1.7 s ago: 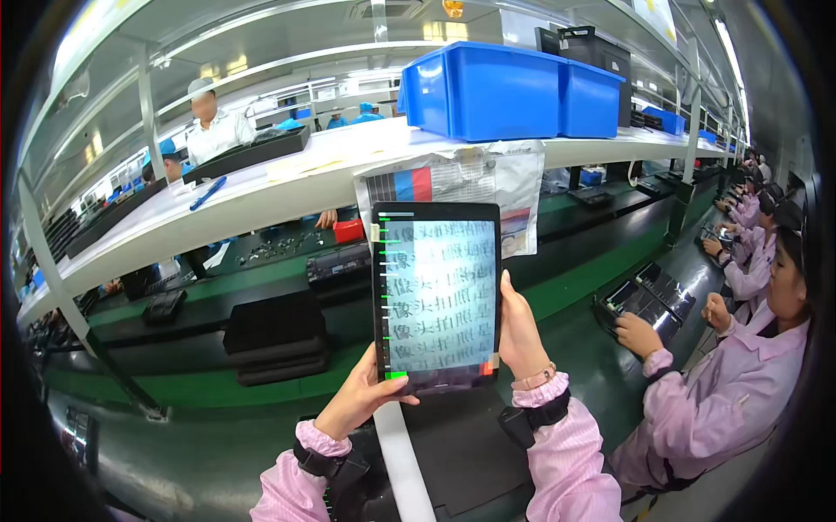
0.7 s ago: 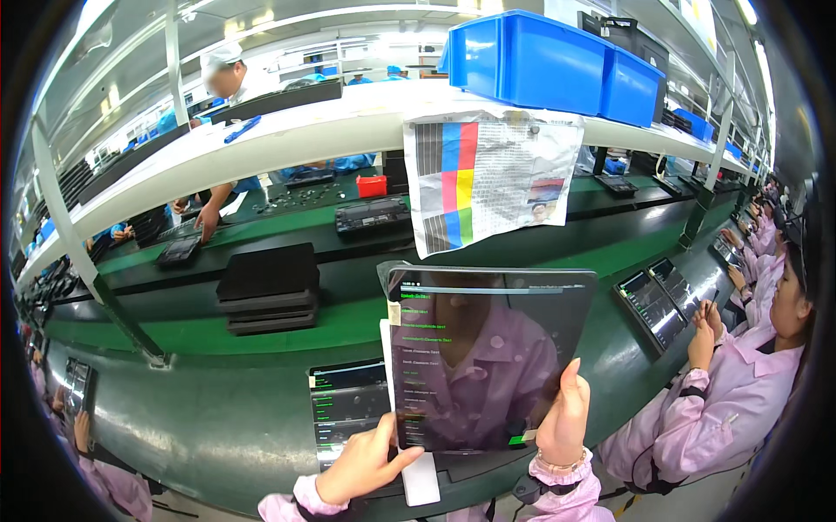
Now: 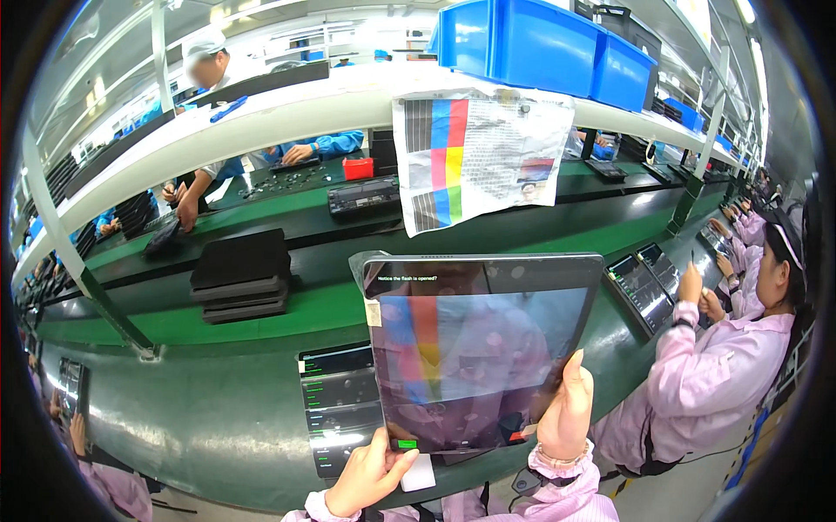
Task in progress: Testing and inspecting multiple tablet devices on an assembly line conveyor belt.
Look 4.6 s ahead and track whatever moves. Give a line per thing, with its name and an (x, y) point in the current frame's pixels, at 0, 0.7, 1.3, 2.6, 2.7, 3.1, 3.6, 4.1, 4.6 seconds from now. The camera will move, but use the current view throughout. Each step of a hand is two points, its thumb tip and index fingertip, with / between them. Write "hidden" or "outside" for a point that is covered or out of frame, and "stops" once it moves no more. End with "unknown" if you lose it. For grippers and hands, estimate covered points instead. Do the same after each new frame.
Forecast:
black tablet: (475, 355) (476, 356) (478, 357) (449, 412) (450, 413) (485, 401) (458, 390) stops
white foam strip: (417, 474) (417, 474) (417, 474) (417, 474) (417, 474) (417, 474) (394, 381) (438, 376) (509, 368)
left hand: (418, 460)/(395, 444) (416, 459)/(393, 444) (415, 460)/(395, 441) (391, 420)/(388, 405) (392, 420)/(391, 404) (438, 435)/(420, 405) (412, 438)/(415, 422) (431, 442)/(431, 432) (456, 475)/(460, 466)
right hand: (580, 361)/(552, 369) (582, 362)/(550, 362) (583, 354)/(564, 391) (527, 392)/(500, 395) (527, 393)/(500, 396) (551, 383)/(528, 385) (527, 357)/(513, 350) (459, 442)/(461, 414) (526, 407)/(537, 373)

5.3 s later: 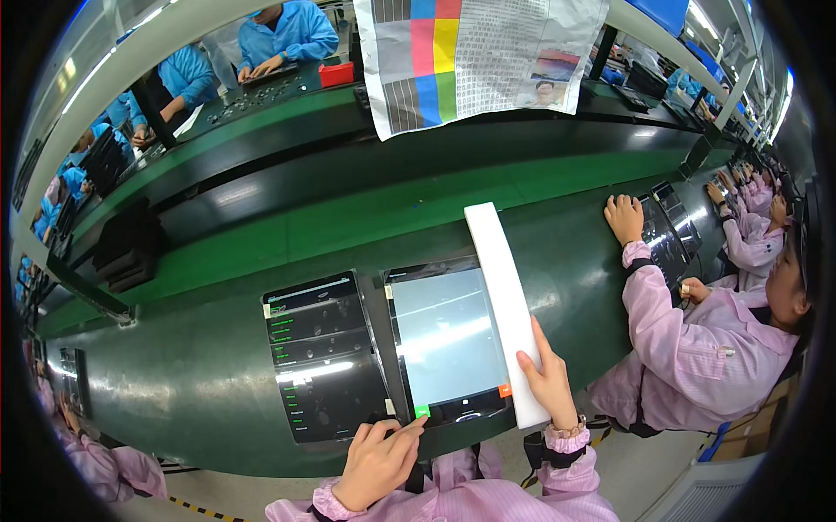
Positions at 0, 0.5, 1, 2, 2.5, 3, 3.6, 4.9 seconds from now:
white foam strip: (509, 313) (509, 313) (508, 313) (508, 310) (510, 310) (512, 310) (513, 311) (542, 305)
left hand: (416, 447)/(421, 431) (420, 446)/(420, 433) (407, 430)/(404, 414) (398, 413)/(401, 395) (396, 416)/(400, 400) (398, 422)/(401, 411) (356, 420)/(358, 402) (142, 38)/(129, 56)

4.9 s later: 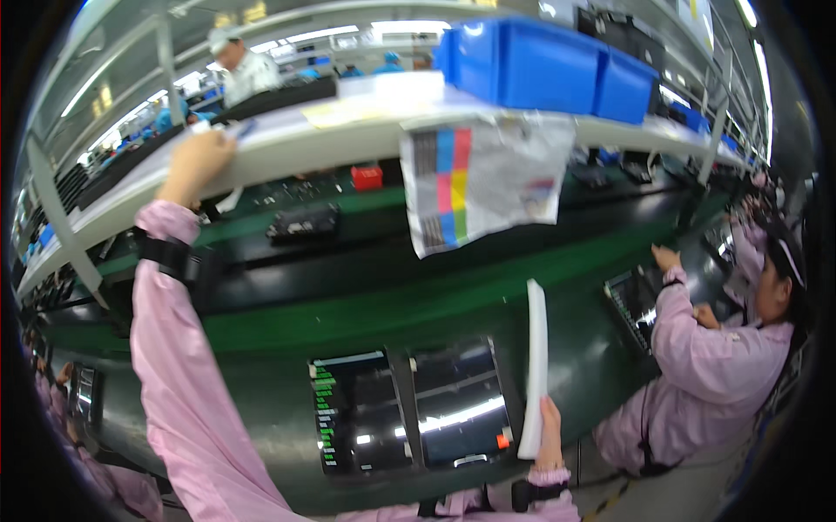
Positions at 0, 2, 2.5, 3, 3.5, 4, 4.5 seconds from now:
white foam strip: (537, 368) (545, 394) (526, 377) (530, 363) stops
right hand: (546, 401)/(535, 403) (545, 433)/(533, 426) (554, 406)/(556, 393) (546, 421)/(551, 401) (526, 448)/(530, 423) (517, 445)/(528, 424) (524, 447)/(533, 425)

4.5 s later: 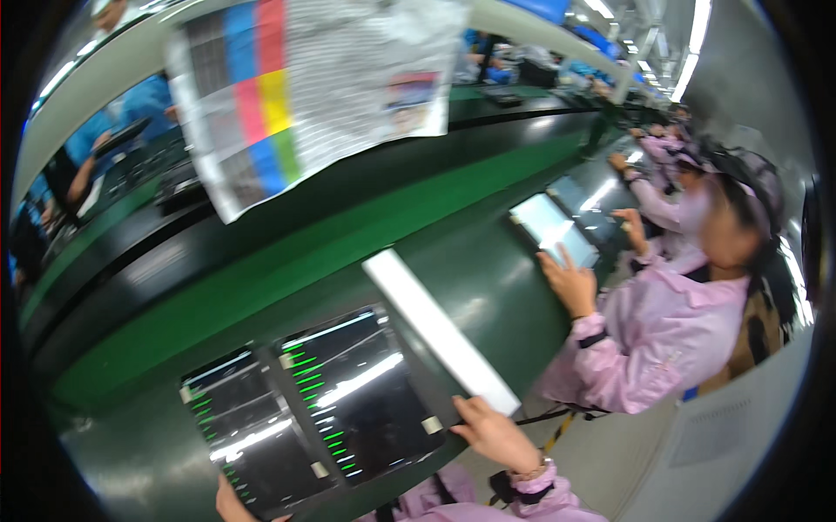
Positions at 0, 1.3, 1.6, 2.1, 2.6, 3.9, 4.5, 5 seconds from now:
black tablet: (358, 393) (329, 389) (324, 390) (253, 375) (195, 334) (119, 332) stops
black tablet: (253, 432) (198, 430) (193, 433) (148, 408) (115, 369) (84, 348) stops
dark foam tray: (302, 415) (259, 414) (258, 414) (196, 395) (155, 355) (121, 326) (102, 343) (102, 343)
white foam strip: (440, 331) (440, 331) (440, 331) (440, 331) (440, 331) (440, 331) (427, 321) (416, 324)
left hand: (284, 516)/(232, 477) (273, 507)/(220, 481) (266, 508)/(224, 483) (211, 475)/(185, 465) (176, 419)/(138, 410) (142, 384)/(118, 388) (149, 395)/(131, 389) unknown
right hand: (459, 433)/(461, 403) (445, 418)/(444, 388) (450, 416)/(451, 388) (380, 396)/(385, 370) (306, 354)/(317, 335) (295, 462)/(281, 415) (459, 390)/(486, 355) (445, 401)/(468, 374)

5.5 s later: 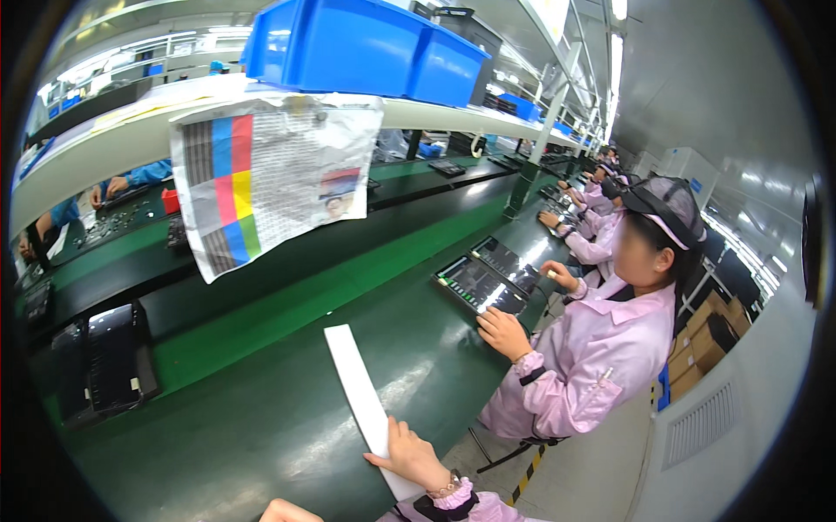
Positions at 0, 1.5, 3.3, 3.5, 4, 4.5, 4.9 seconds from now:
white foam strip: (367, 408) (219, 383) (220, 407) stops
left hand: outside (216, 414)/(243, 401) stops
right hand: (367, 455)/(394, 419) (248, 408)/(233, 420) (240, 432)/(229, 430) (240, 431)/(229, 425) stops

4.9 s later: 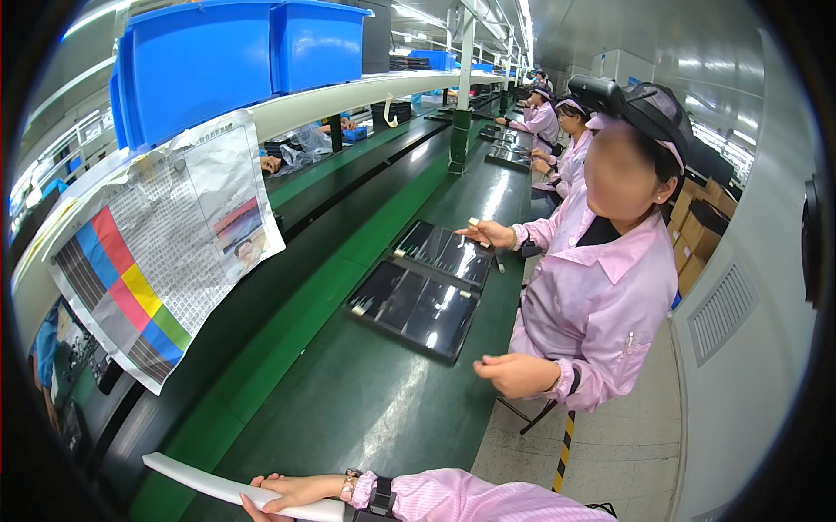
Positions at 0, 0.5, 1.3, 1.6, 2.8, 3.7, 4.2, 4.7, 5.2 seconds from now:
white foam strip: (239, 495) (234, 491) (235, 496) (234, 492) outside outside stops
black tablet: (413, 308) (413, 308) (413, 308) (413, 308) outside stops
black tablet: (444, 253) (444, 253) (444, 253) (396, 329) (342, 463) (333, 472) stops
dark foam tray: (431, 275) (431, 275) (431, 275) (373, 363) (309, 500) stops
right hand: (268, 512)/(254, 500) (263, 512)/(253, 490) (332, 377)/(332, 364) (395, 276)/(418, 270) (358, 437)/(364, 408) (430, 446)/(416, 422) (420, 446)/(408, 418) (334, 478)/(320, 437) (329, 487)/(310, 443)

